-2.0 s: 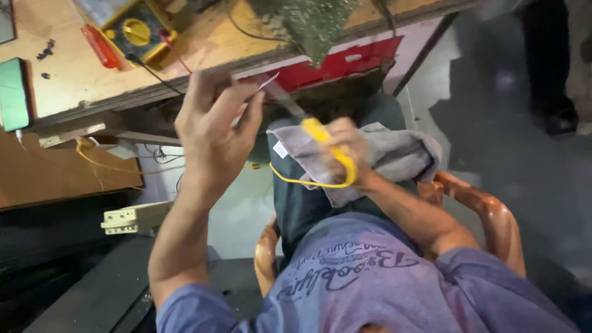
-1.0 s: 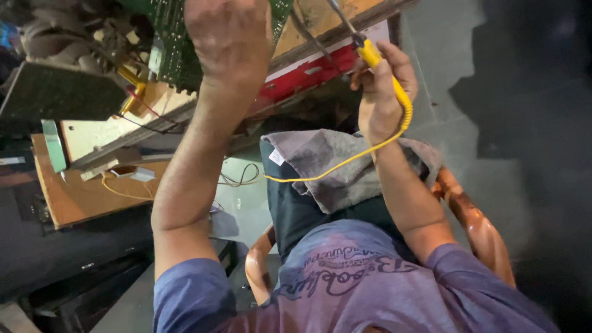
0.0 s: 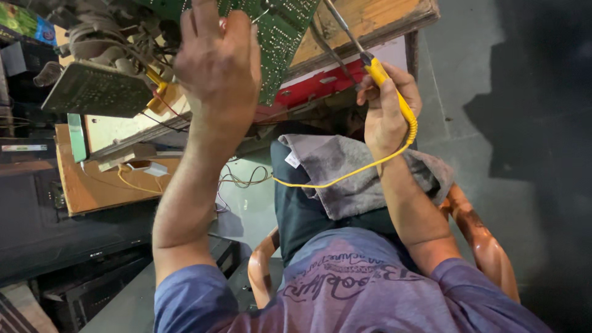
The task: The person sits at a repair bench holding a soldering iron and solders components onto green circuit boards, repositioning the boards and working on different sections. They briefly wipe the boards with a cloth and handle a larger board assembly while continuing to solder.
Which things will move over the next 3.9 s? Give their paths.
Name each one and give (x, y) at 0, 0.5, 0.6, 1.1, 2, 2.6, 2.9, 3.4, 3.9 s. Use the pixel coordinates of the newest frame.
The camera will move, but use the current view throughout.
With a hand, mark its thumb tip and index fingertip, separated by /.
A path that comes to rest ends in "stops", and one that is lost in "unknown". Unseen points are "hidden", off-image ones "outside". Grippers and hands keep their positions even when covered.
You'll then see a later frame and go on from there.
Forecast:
yellow soldering iron: (375, 68) (382, 56) (381, 62) (384, 93) (379, 104) (396, 101) (389, 110) (392, 109) (397, 99)
small red and white solder wire box: (224, 25) (220, 52) (220, 57) (217, 82) (257, 77) (314, 158) (283, 156) (247, 147) (250, 58)
grey cloth: (356, 174) (356, 174) (356, 174) (356, 174) (356, 174) (372, 173) (376, 177) stops
left hand: (253, 32)/(239, 29) outside (248, 5)/outside (248, 82)/(237, 82) (284, 83)/(270, 84) (328, 156)/(317, 155) (299, 152)/(290, 147) (267, 132)/(255, 134) (279, 64)/(274, 60)
right hand: (391, 82)/(383, 66) (396, 71)/(388, 56) (398, 76)/(389, 61) (404, 103)/(396, 90) (397, 114)/(390, 101) (417, 112)/(408, 97) (410, 120)/(401, 104) (414, 120)/(404, 103) (417, 110)/(410, 96)

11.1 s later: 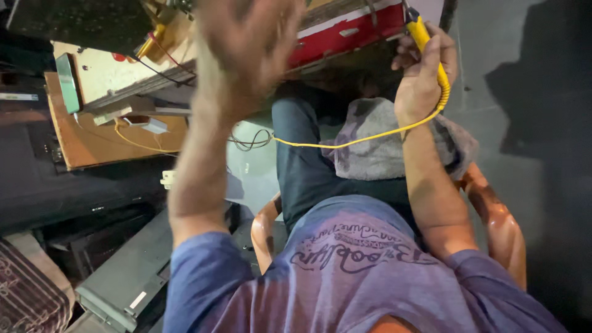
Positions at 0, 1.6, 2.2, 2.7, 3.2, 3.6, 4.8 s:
yellow soldering iron: (417, 31) (471, 20) outside outside outside outside hidden
small red and white solder wire box: hidden (248, 86) (266, 60) hidden hidden hidden (253, 71)
large green circuit board: hidden (244, 56) (240, 14) outside (354, 30) (333, 22) (246, 16)
left hand: (291, 8)/(283, 0) (265, 66)/(247, 59) (273, 51)/(259, 49) (281, 79)/(274, 76) (294, 84)/(290, 75) (285, 76)/(278, 76) (269, 50)/(265, 56)
right hand: (439, 42)/(430, 27) outside unknown

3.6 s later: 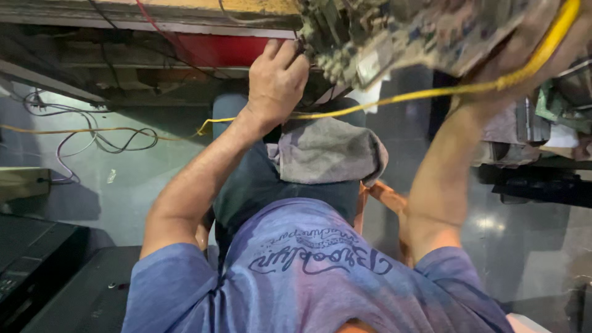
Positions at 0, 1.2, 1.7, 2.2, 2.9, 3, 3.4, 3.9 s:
yellow soldering iron: (566, 17) hidden (385, 81) (359, 80) (350, 75) (350, 74) (349, 70) (357, 67)
small red and white solder wire box: hidden (296, 48) (320, 54) outside hidden hidden hidden hidden
large green circuit board: (407, 35) outside (325, 9) stops
left hand: (303, 66)/(302, 64) (290, 36)/(285, 40) (300, 43)/(294, 28) (314, 1)/outside outside outside outside outside

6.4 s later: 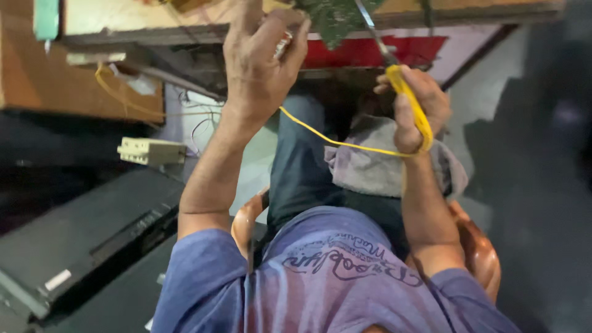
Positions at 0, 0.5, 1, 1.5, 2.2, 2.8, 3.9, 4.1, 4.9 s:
yellow soldering iron: (395, 75) (404, 70) (403, 73) (405, 73) (410, 75) (415, 70) (410, 72) stops
small red and white solder wire box: (282, 44) (202, 27) (143, 14) (98, 4) stops
large green circuit board: (338, 15) (338, 15) (338, 15) outside outside outside outside stops
right hand: (403, 97)/(404, 70) (414, 96)/(417, 65) (411, 100)/(416, 67) (414, 100)/(419, 66) (419, 98)/(422, 65) (425, 95)/(425, 63) (422, 96)/(423, 64) stops

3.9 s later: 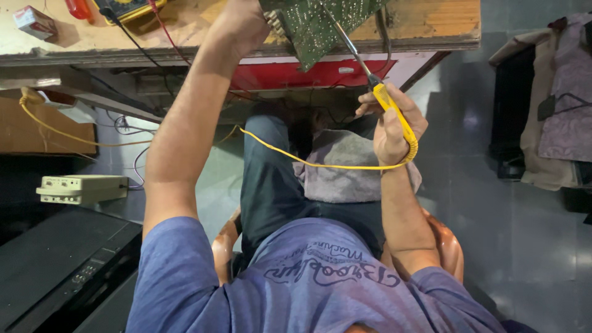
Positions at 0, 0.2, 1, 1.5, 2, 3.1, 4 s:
yellow soldering iron: (380, 92) (381, 91) (379, 90) (379, 91) (372, 97) stops
left hand: (288, 4)/(291, 6) (288, 2)/(292, 2) (285, 10)/(291, 6) (291, 13)/(294, 10) (292, 22)/(292, 11) (287, 37)/(300, 29) (293, 28)/(300, 28)
right hand: (392, 111)/(389, 85) (392, 112)/(389, 86) (391, 112)/(388, 85) (390, 111)/(387, 84) (381, 118)/(381, 92) (373, 120)/(375, 97) (379, 116)/(376, 96)

